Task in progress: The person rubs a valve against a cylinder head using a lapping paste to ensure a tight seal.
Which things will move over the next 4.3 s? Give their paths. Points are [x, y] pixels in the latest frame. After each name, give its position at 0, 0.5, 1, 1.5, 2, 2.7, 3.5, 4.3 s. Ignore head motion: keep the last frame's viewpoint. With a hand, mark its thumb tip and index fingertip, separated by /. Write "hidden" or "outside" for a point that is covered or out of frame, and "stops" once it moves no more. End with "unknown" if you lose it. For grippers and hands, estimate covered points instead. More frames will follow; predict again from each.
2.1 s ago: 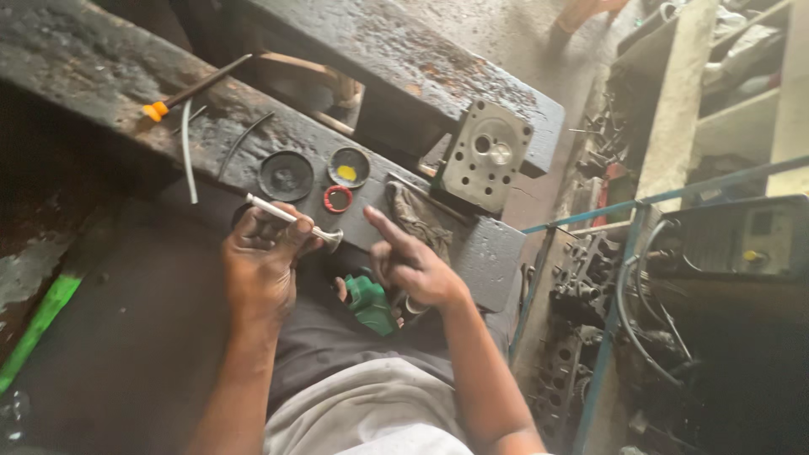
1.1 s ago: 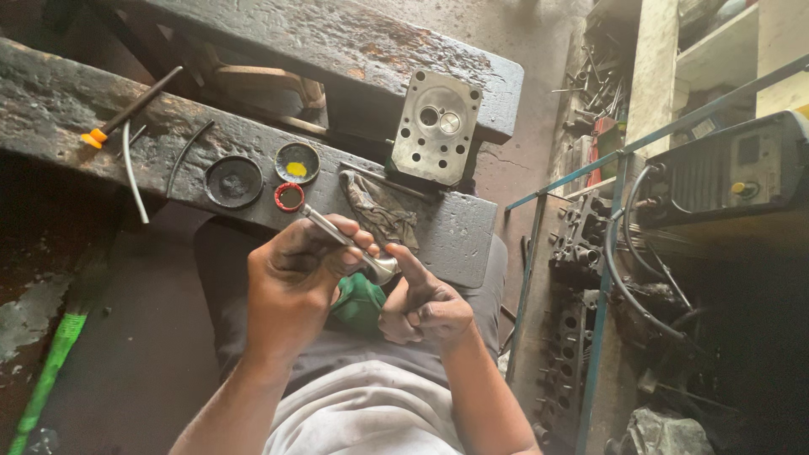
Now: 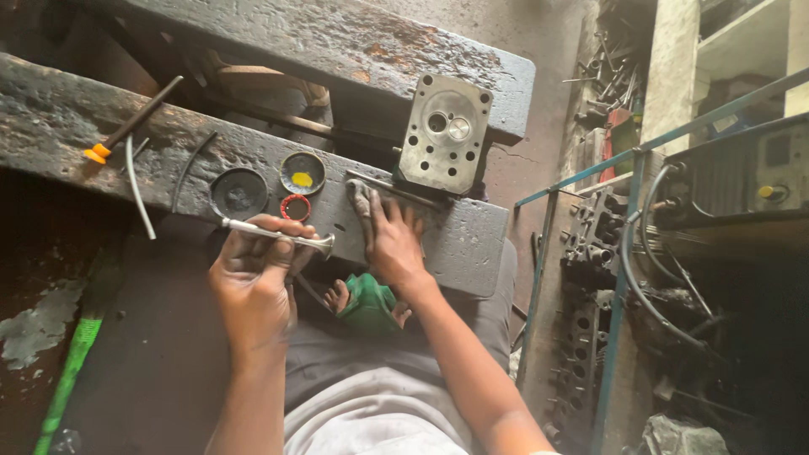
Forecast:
steel engine valve: [278, 235] [261, 234] [320, 248] [344, 272] [311, 189] [324, 183] [442, 125] [431, 128]
dirty grey rag: [369, 209] [364, 215] [370, 218] [378, 224] stops
left hand: [292, 238]/[282, 221] [273, 234]/[265, 220] [319, 245]/[317, 237] [344, 276]/[340, 271] [278, 278]/[289, 272] stops
right hand: [367, 225]/[374, 190] [362, 230]/[382, 215] [376, 233]/[394, 207] [363, 263]/[367, 231] [311, 202]/[318, 186] [337, 188]/[352, 171] [448, 128]/[458, 119] [435, 154]/[442, 140]

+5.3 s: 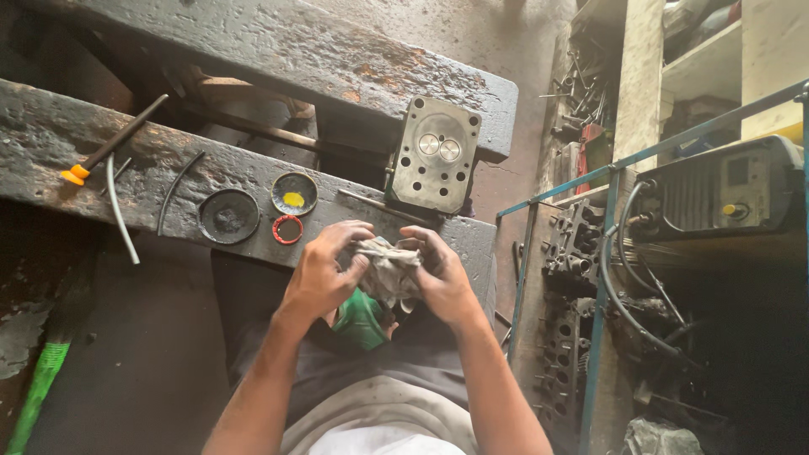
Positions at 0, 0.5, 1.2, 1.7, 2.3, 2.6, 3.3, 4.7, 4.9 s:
dirty grey rag: [388, 269] [369, 266] [390, 261] [447, 252] [438, 245] [444, 248] [403, 282] [405, 286] [403, 290]
left hand: [365, 256]/[370, 234] [354, 207]/[354, 226] [378, 243]/[373, 247] [454, 272]/[457, 282] [443, 263]/[449, 274] [438, 263]/[441, 275] [415, 294]/[407, 281] [395, 310]/[396, 287] [407, 309]/[398, 272]
right hand: [407, 261]/[401, 233] [389, 273]/[379, 272] [443, 252]/[415, 242] [440, 188]/[436, 173] [431, 191]/[424, 167] [441, 187]/[424, 168] [407, 308]/[401, 292] [427, 299]/[439, 273] [421, 303]/[432, 280]

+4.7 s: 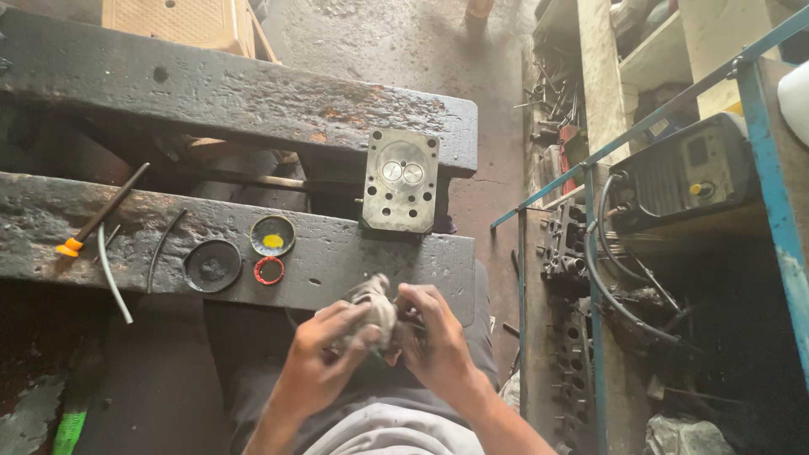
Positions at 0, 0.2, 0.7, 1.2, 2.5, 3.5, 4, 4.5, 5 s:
dirty grey rag: [372, 310] [369, 314] [369, 311] [374, 331] [385, 300] [384, 283] stops
suction-cup lapping stick: hidden [400, 323] [393, 335] [417, 374] [447, 213] [419, 157] [407, 152] [401, 141] [417, 142]
left hand: [368, 334]/[369, 311] [381, 332]/[367, 297] [368, 318]/[370, 303] [371, 345]/[378, 320] [389, 262]/[378, 268] stops
right hand: [401, 320]/[406, 292] [394, 324]/[397, 300] [399, 344]/[386, 336] [423, 392]/[417, 410] [444, 214]/[443, 192] [396, 166]/[398, 156] [393, 157]/[401, 139] [412, 132]/[410, 129] [403, 139]/[403, 130]

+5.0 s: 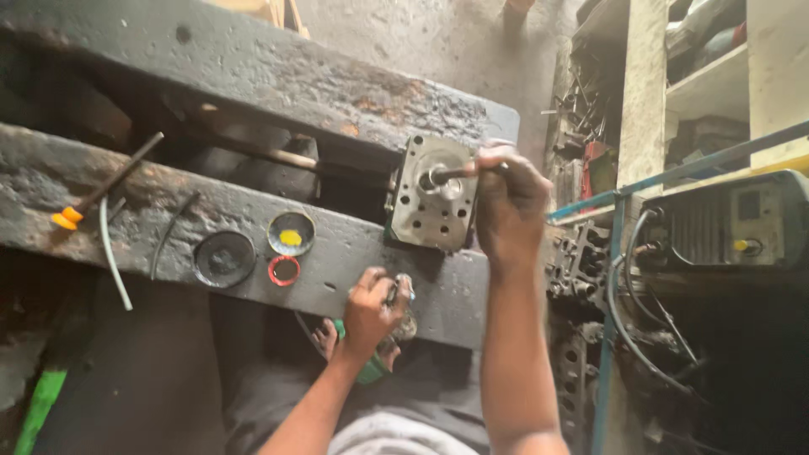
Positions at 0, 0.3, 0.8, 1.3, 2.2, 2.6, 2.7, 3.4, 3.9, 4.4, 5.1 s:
suction-cup lapping stick: [468, 171] [451, 177] hidden hidden hidden hidden [462, 182] hidden hidden hidden [458, 179]
left hand: [404, 283]/[392, 289] [400, 293]/[386, 278] [444, 97]/[468, 71] [460, 155]/[451, 99] [456, 152]/[468, 121] [456, 143]/[465, 107] [476, 198]/[459, 148] [437, 165]/[434, 119] [445, 145]/[444, 102] [434, 101]/[445, 64] [486, 229]/[460, 167]
right hand: [453, 164]/[453, 155] [451, 182]/[451, 171] [499, 136]/[472, 117] [511, 134]/[501, 116] [514, 134]/[509, 120] [490, 158]/[491, 139] [525, 117]/[531, 101] [474, 142]/[479, 117] [491, 148]/[493, 126] [452, 173]/[461, 146] [509, 104]/[523, 81]

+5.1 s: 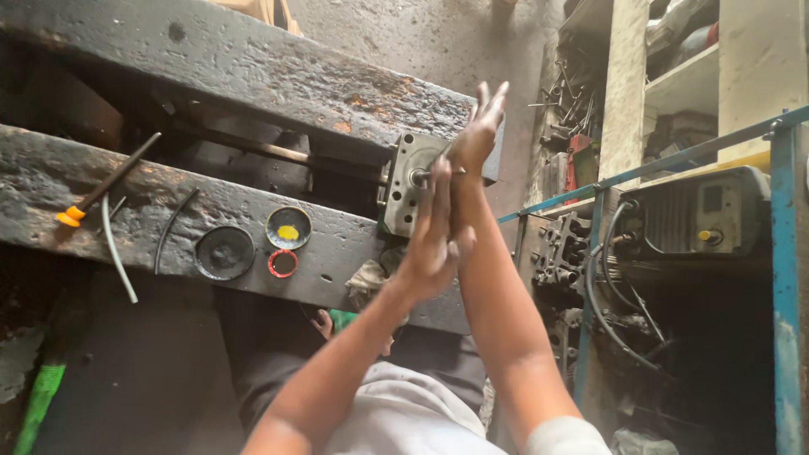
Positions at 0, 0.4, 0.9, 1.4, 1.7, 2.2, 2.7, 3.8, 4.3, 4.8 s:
steel engine valve: [417, 178] [411, 181] [414, 186] [415, 194] [415, 195] [421, 193] [429, 200] [429, 187] stops
dirty grey rag: [368, 286] [368, 286] [368, 286] [368, 286] [368, 286] [368, 286] [368, 286] [399, 291] [388, 311] [388, 311]
suction-cup lapping stick: [440, 173] [448, 184] [432, 178] [438, 182] [440, 181] [443, 176] [449, 180] [455, 177] [432, 171] [461, 173]
left hand: [465, 224]/[441, 162] [301, 282]/[280, 254] [271, 308]/[260, 266] [277, 303]/[273, 263] [275, 303]/[272, 264] [348, 281]/[337, 239] [411, 234]/[400, 197] [378, 298]/[381, 280] [395, 277]/[379, 252] [464, 187]/[467, 131]
right hand: [491, 99]/[506, 75] [446, 125]/[444, 162] [450, 128]/[448, 165] [436, 180]/[448, 159] [437, 179]/[451, 153] [445, 179]/[456, 149] [456, 166]/[465, 151] [453, 180]/[451, 167] [421, 178]/[443, 163] [513, 118]/[496, 97]

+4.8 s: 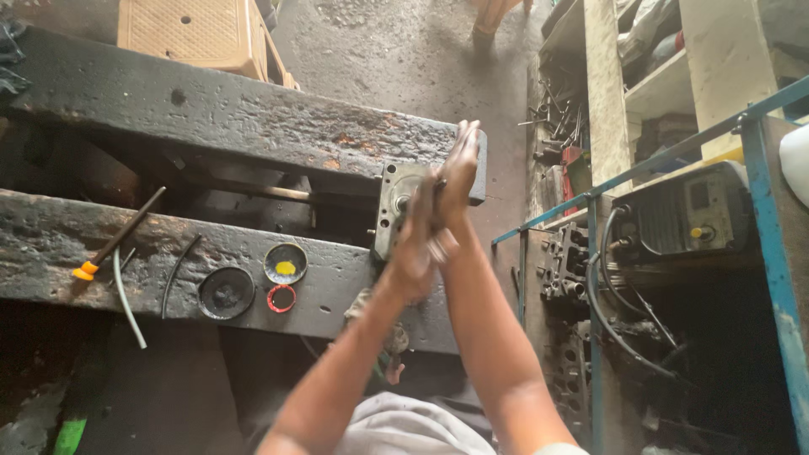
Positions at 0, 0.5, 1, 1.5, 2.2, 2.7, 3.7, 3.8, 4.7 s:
steel engine valve: [402, 203] [397, 204] hidden hidden hidden [389, 212] [389, 219] [388, 219] [395, 221]
suction-cup lapping stick: [430, 190] [422, 197] hidden hidden [413, 201] [404, 202] [395, 211] [396, 212] [402, 208]
left hand: [422, 201]/[425, 151] [442, 206]/[414, 156] [389, 154]/[397, 117] [383, 133]/[389, 94] [402, 257]/[390, 203] [261, 258]/[263, 233] [283, 266]/[299, 249] [283, 266]/[299, 250] [321, 355]/[308, 338]
right hand: [473, 134]/[458, 117] [451, 146]/[465, 127] [437, 177]/[434, 154] [418, 199]/[424, 175] [463, 128]/[472, 109] [422, 144]/[425, 180] [393, 149]/[406, 187] [395, 149]/[407, 188] [409, 205]/[409, 174]

